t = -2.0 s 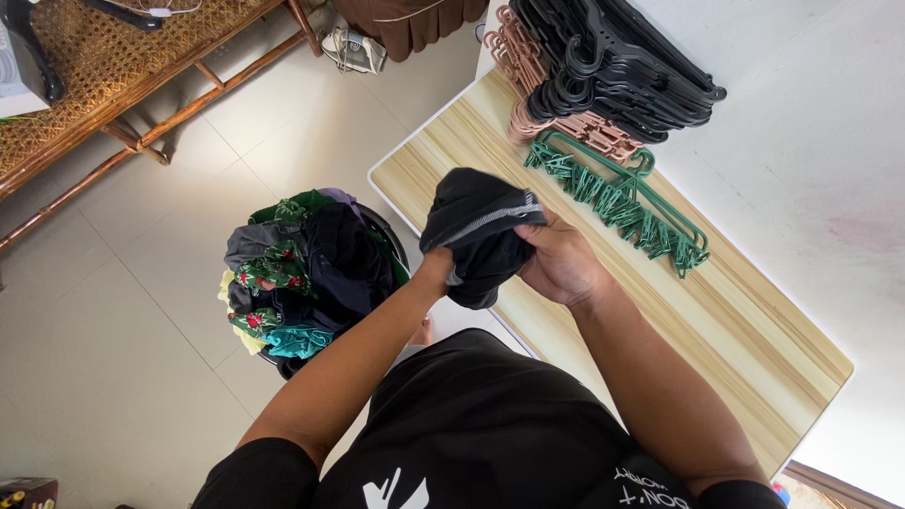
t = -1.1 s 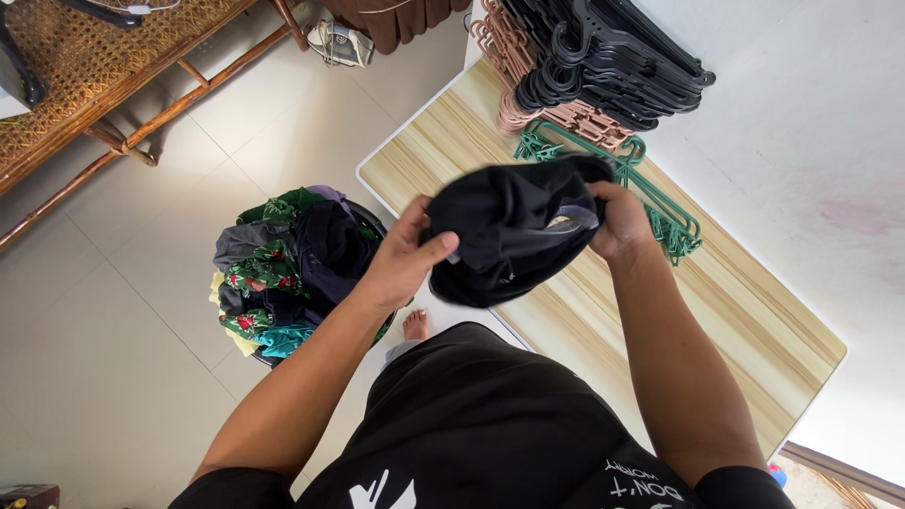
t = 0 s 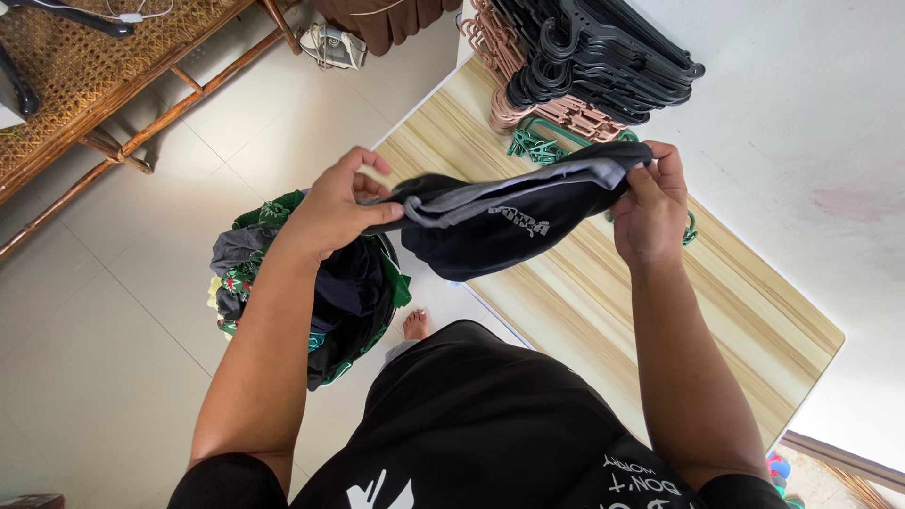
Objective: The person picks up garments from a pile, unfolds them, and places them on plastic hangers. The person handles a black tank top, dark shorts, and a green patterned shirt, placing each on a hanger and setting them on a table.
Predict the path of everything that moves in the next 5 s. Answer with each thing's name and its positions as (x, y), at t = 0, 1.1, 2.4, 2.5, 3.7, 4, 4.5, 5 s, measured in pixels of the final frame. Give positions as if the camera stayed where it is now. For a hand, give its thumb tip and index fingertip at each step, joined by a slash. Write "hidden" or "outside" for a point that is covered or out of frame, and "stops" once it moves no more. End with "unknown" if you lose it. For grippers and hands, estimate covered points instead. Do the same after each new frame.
black tank top with grey trim: (509, 219) (440, 231) (403, 217) (412, 217) (439, 252) (453, 255) (438, 253) (422, 246)
black plastic hanger: hidden (627, 49) (596, 192) (558, 200) (525, 203) (507, 196) (503, 187) (425, 153)
left hand: (398, 217)/(388, 178) (410, 212)/(358, 120) (380, 179)/(292, 100) (397, 183)/(311, 101) (435, 205)/(424, 194) (452, 211)/(429, 208) (436, 212)/(414, 211) (358, 185)/(339, 184)
right hand: (633, 165)/(639, 150) (628, 79)/(635, 49) (633, 218)/(639, 209) (593, 224)/(599, 217) (551, 222)/(561, 217) (527, 203)/(539, 193) (443, 221)/(449, 210) (504, 171)/(495, 165)

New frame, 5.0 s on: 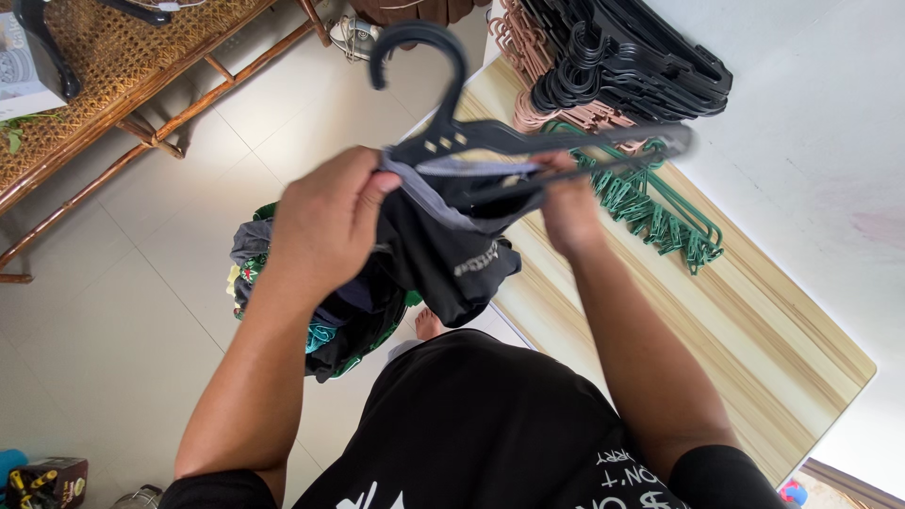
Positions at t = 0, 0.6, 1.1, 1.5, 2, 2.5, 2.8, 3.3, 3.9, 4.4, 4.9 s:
black tank top with grey trim: (452, 240) (490, 226) (497, 232) (497, 238) (504, 241) (519, 241) (528, 244) (531, 226) (532, 226) (523, 216) (528, 225)
black plastic hanger: (467, 146) (479, 166) (483, 155) (501, 165) (515, 172) (535, 170) (564, 156) (597, 155) (600, 148) (596, 144) (586, 151)
left hand: (397, 175)/(377, 173) (402, 183)/(382, 181) (422, 172)/(400, 171) (438, 176)/(420, 169) (450, 179)/(432, 173) (472, 176)/(450, 170) (475, 189)/(467, 145) (417, 108)/(399, 97) (414, 120)/(385, 105) (406, 114)/(372, 101) (439, 140)/(423, 108)
right hand: (538, 167)/(530, 161) (639, 149)/(644, 142) (606, 176)/(613, 142) (609, 170)/(611, 157) (620, 182)/(618, 172) (632, 192)/(628, 178) (635, 203)/(638, 179) (682, 198)/(684, 177) (687, 194)/(691, 177) (666, 197)/(672, 181) (664, 203)/(667, 186)

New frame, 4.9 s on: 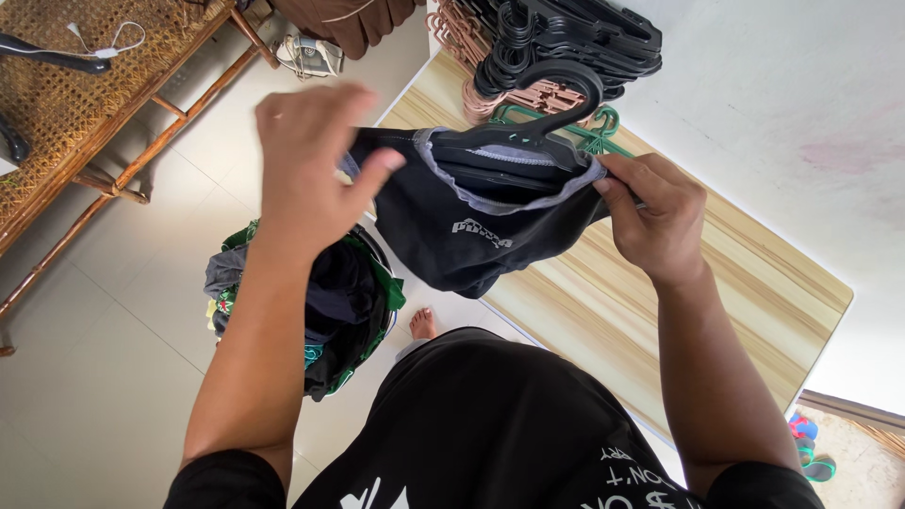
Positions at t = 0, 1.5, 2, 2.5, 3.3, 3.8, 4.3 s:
black tank top with grey trim: (478, 219) (804, 407) outside (831, 381) (470, 331) stops
black plastic hanger: (516, 139) outside outside outside (513, 325) stops
left hand: (370, 152)/(347, 123) (698, 328)/(714, 300) (718, 294)/(711, 283) (672, 262)/(671, 246) (557, 299)/(557, 275) (393, 333)/(385, 318) (259, 365)/(231, 349)

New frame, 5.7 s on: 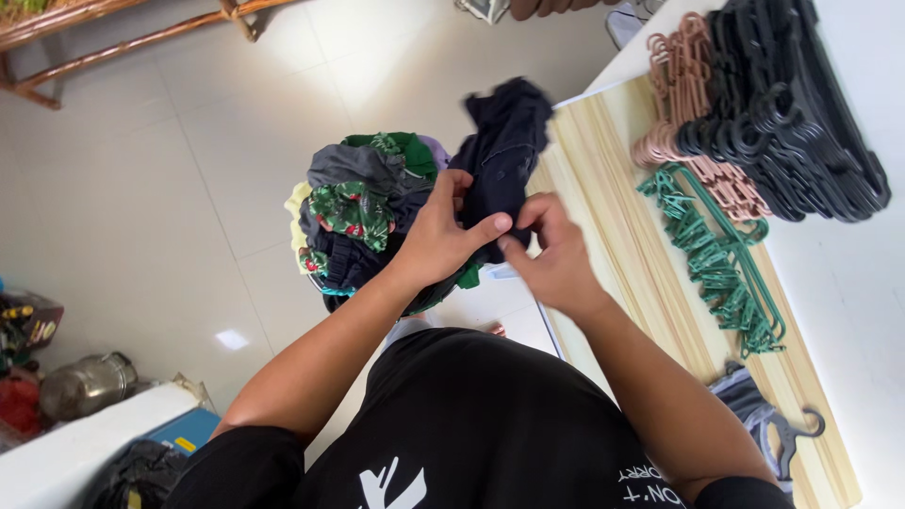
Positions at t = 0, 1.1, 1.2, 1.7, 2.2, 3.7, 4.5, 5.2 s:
dark navy shorts: (502, 163) (503, 220) (502, 225) (490, 226) (536, 208) (643, 255) (578, 217) (558, 243)
left hand: (501, 221)/(469, 184) (472, 175)/(488, 192) (469, 175)/(484, 191) (424, 139)/(448, 151) (666, 296)/(673, 277) (523, 199)/(486, 148) (552, 270)/(558, 242) (511, 226)/(528, 204)
right hand: (503, 243)/(524, 220) (535, 246)/(536, 226) (530, 252)/(529, 236) (533, 307)/(538, 296) (593, 218)/(587, 177) (676, 248)/(690, 202) (538, 203)/(565, 174) (533, 243)/(519, 232)

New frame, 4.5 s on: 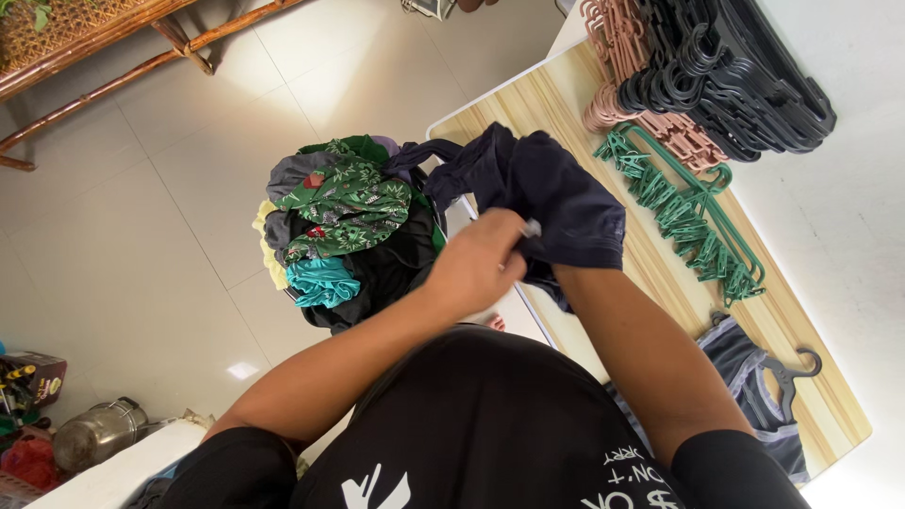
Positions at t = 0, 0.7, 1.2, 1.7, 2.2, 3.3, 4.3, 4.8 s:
dark navy shorts: (544, 198) (528, 224) (502, 213) (499, 208) (476, 210) (469, 192) (499, 197) (496, 197)
left hand: (519, 252)/(520, 224) (472, 215)/(484, 191) (452, 157)/(449, 154) (431, 201)/(463, 149) (425, 139)/(426, 122) (405, 128)/(434, 120) (465, 193)/(453, 170) (452, 208)/(470, 173)
right hand: (496, 188)/(518, 156) (505, 229)/(490, 220) (502, 258)/(505, 231) (517, 255)/(518, 257) (509, 307)/(518, 298) (525, 222)/(565, 151) (542, 169)/(522, 181) (518, 178)/(542, 151)

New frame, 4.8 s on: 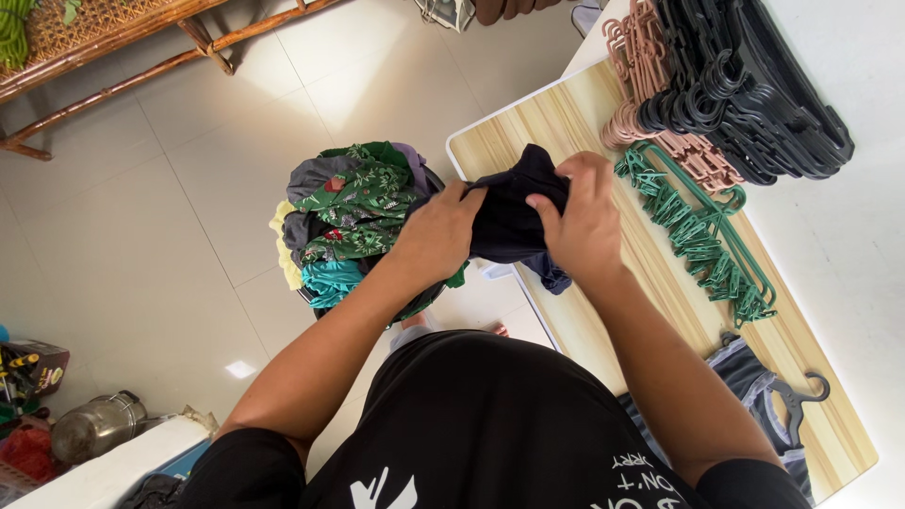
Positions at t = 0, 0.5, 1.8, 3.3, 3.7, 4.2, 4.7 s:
dark navy shorts: (509, 215) (496, 207) (486, 229) (529, 204) (519, 226) (525, 239) (520, 250)
left hand: (465, 223)/(485, 189) (474, 226)/(497, 188) (465, 239)/(459, 224) (427, 239)/(429, 237) (402, 244)/(410, 237) (517, 211)/(497, 212) (512, 229)/(498, 217)
right hand: (532, 198)/(558, 173) (504, 216)/(500, 207) (545, 227)/(539, 219) (628, 184)/(640, 189) (637, 197)/(650, 195) (574, 203)/(588, 204) (542, 220)/(543, 212)

